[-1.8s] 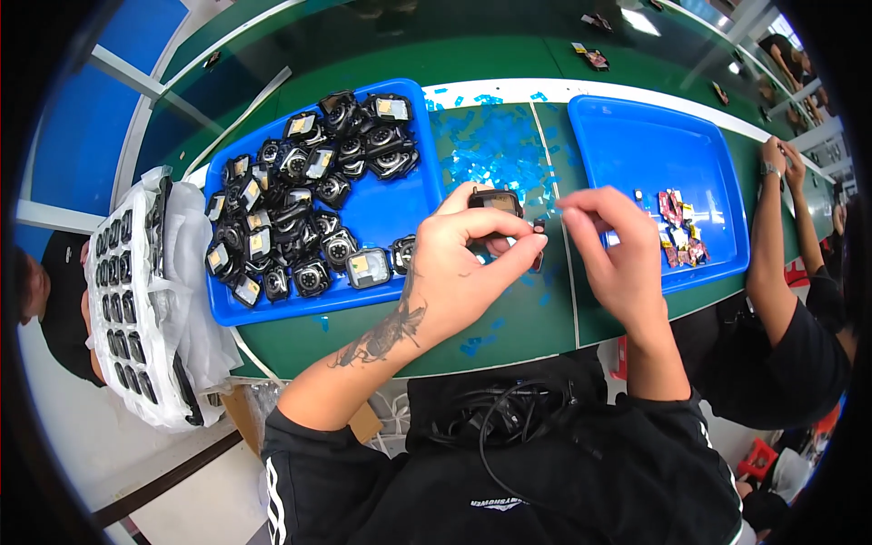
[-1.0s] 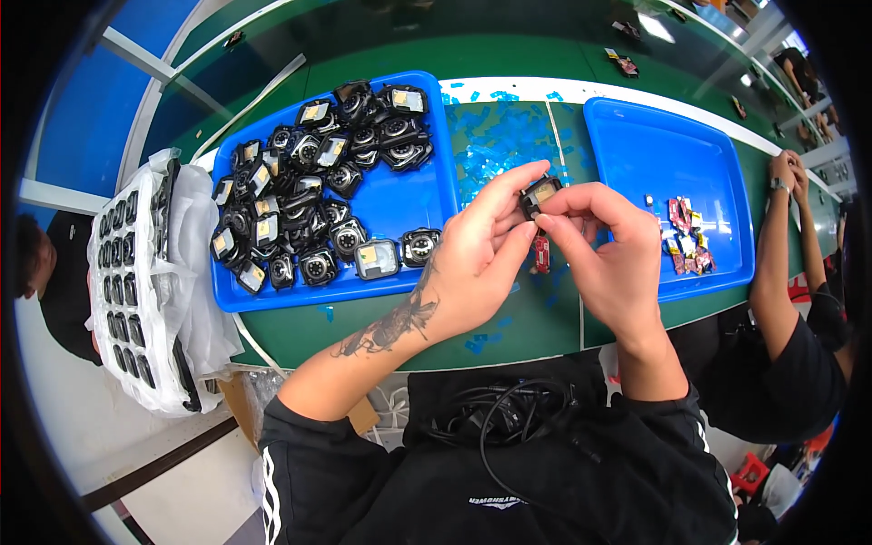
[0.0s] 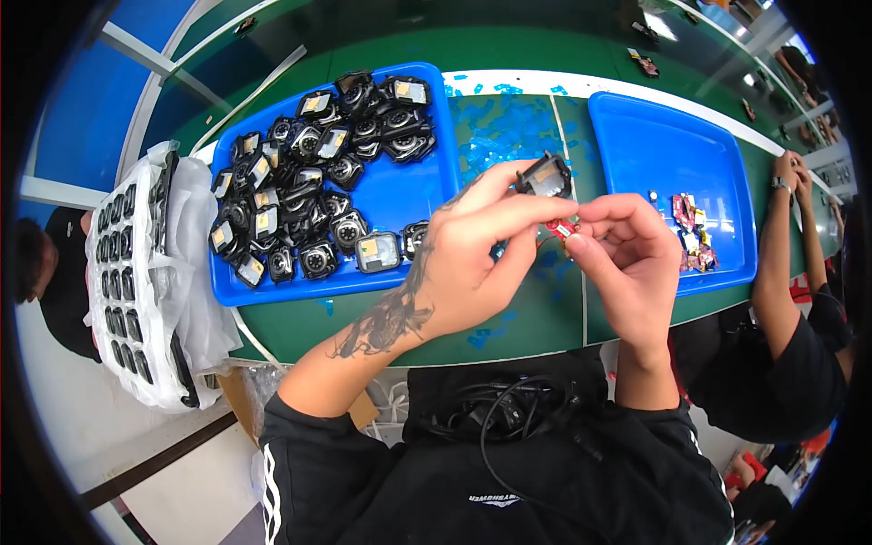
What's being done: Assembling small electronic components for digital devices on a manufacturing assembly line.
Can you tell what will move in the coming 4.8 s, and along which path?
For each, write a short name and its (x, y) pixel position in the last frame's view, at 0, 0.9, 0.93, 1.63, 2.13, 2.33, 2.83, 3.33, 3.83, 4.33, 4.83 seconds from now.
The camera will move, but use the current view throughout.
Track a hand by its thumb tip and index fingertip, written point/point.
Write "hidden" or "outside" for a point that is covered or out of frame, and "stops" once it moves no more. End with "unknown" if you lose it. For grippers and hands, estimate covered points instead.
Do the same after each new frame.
black smartwatch case: (545, 178) (552, 218) (551, 217) (555, 223) (555, 106) (535, 43) (583, 46) stops
red circuit board with battery: (561, 230) (563, 235) (563, 235) (550, 228) (547, 126) (524, 47) (576, 48) stops
black smartwatch case: (416, 240) (416, 240) (416, 240) (416, 240) (416, 240) (425, 244) (500, 180) (550, 245) (530, 205) (518, 195) (538, 225)
red circuit board with battery: hidden hidden hidden hidden hidden (652, 225) (652, 225) (652, 225) (647, 223) (567, 238) (562, 246)
left hand: (529, 221)/(561, 190) (551, 247)/(555, 241) (553, 242)/(557, 240) (551, 242)/(566, 203) (434, 212)/(420, 182) (425, 257)/(416, 219) (484, 199)/(501, 190) (533, 250)/(541, 201) (524, 211)/(523, 180) (555, 250)/(550, 229) (535, 253)/(545, 238)
right hand: (566, 240)/(576, 217) (588, 241)/(587, 235) (586, 242)/(586, 232) (562, 234)/(586, 196) (567, 121)/(566, 84) (537, 49)/(543, 38) (521, 187)/(497, 176) (545, 238)/(549, 221) (645, 207)/(653, 198) (575, 241)/(573, 227) (570, 240)/(572, 247)

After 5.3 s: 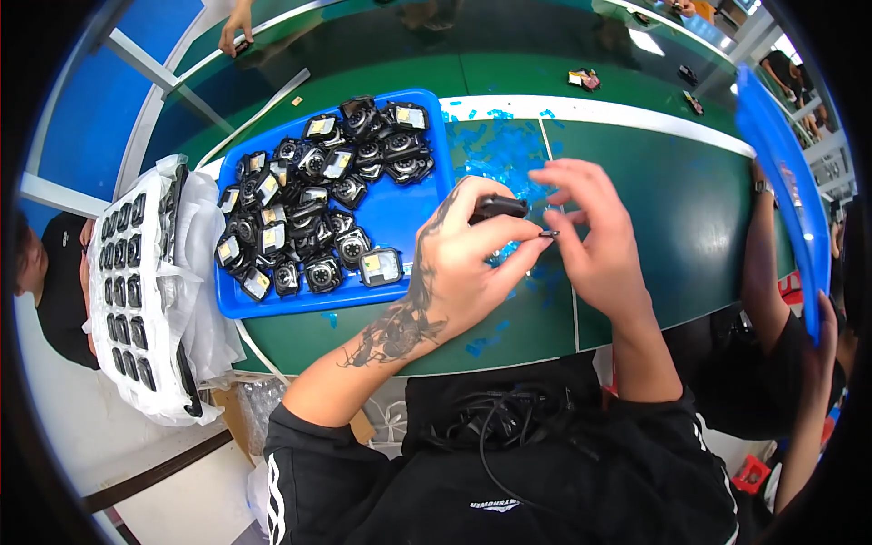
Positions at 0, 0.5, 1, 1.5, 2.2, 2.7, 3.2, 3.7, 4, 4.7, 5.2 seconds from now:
black smartwatch case: (500, 208) (514, 193) (530, 196) (541, 198) (544, 204) (521, 177) (525, 203) (540, 225) (538, 221) (550, 213) (530, 96)
red circuit board with battery: (548, 234) (556, 213) (530, 218) (532, 233) (529, 254) (532, 223) (544, 245) (551, 235) (538, 228) (544, 218) (523, 104)
left hand: (537, 242)/(531, 230) (535, 237)/(542, 218) (520, 217)/(531, 174) (523, 224)/(536, 177) (525, 230)/(544, 175) (510, 214)/(530, 174) (520, 238)/(544, 210) (536, 253)/(541, 246) (539, 239)/(553, 194) (540, 237)/(533, 163) (381, 257)/(384, 213)
right hand: (559, 203)/(552, 195) (567, 215)/(558, 198) (536, 217)/(544, 203) (536, 218)/(541, 205) (548, 203)/(585, 209) (548, 234)/(556, 207) (561, 239)/(560, 221) (562, 252)/(574, 228) (551, 232)/(568, 205) (553, 225)/(561, 183) (531, 95)/(527, 71)

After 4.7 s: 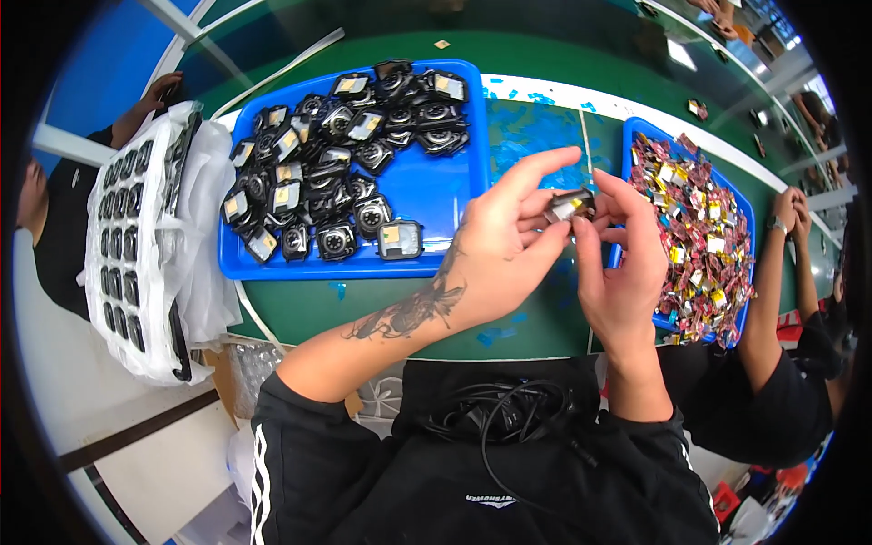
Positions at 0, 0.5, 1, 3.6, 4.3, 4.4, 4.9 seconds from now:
black smartwatch case: (572, 206) (562, 86) (537, 45) stops
red circuit board with battery: (565, 210) (555, 93) (528, 44) stops
black smartwatch case: (399, 240) (400, 236) (420, 154) (541, 285) stops
left hand: (568, 228)/(569, 151) (395, 231)/(404, 184) (418, 157)/(419, 143) (607, 486)/(646, 458) (652, 391)/(685, 360) (651, 389)/(676, 371) (662, 313)/(671, 321)
right hand: (581, 219)/(596, 176) (570, 83)/(567, 59) (598, 23)/(604, 9) (563, 355)/(563, 355) (557, 346)/(555, 348) (554, 348)/(550, 351) (557, 331)/(552, 332)

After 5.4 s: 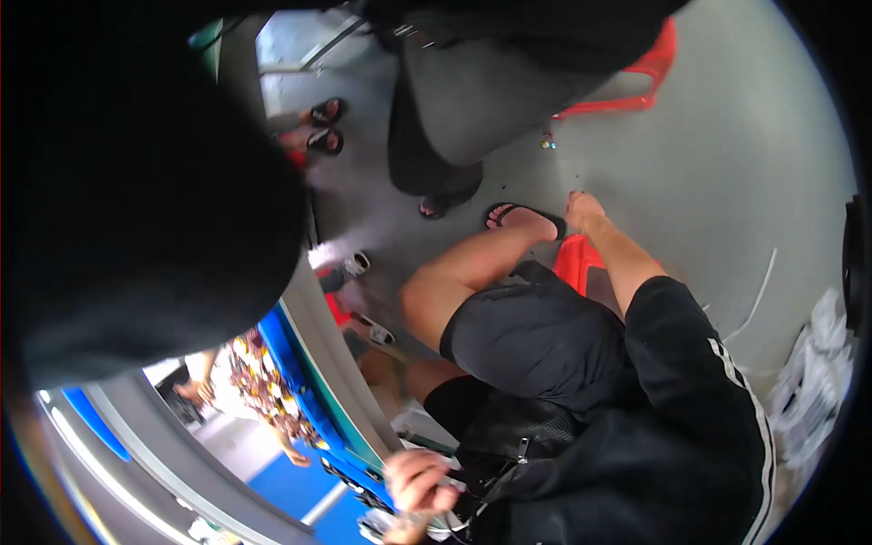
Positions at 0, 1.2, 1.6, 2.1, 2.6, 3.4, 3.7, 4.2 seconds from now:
small circuit board with battery: hidden hidden hidden (538, 194) (265, 414) hidden hidden hidden
left hand: (446, 478)/(436, 452) (411, 397)/(416, 387) (417, 399)/(430, 392) (441, 457)/(460, 433) (484, 462)/(486, 437) (383, 447)/(342, 438) (391, 431)/(351, 426) (387, 440)/(346, 440)
right hand: (566, 208)/(568, 202) (519, 181)/(532, 146) (532, 172)/(537, 160) (556, 204)/(554, 197) (270, 415)/(253, 413) (233, 328)/(207, 284) (218, 272)/(210, 238) (204, 263)/(205, 227)

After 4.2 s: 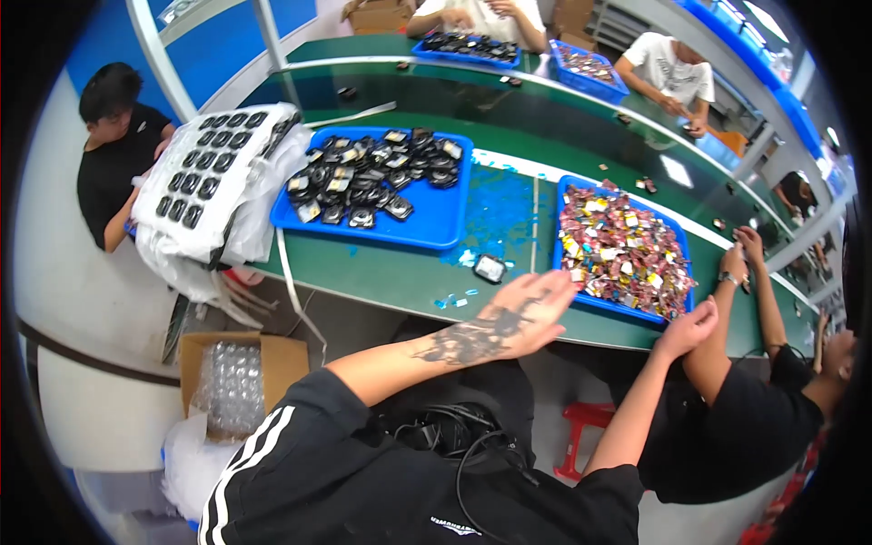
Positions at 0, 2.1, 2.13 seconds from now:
black smartwatch case: (490, 268) (477, 198) (479, 197)
blue tray heaped with circuit boards: (623, 253) (590, 206) (590, 206)
left hand: (551, 323)/(564, 283) (481, 214)/(497, 209) (482, 215)/(498, 214)
right hand: (707, 303)/(708, 298) (508, 217)/(512, 213) (507, 217)/(511, 214)

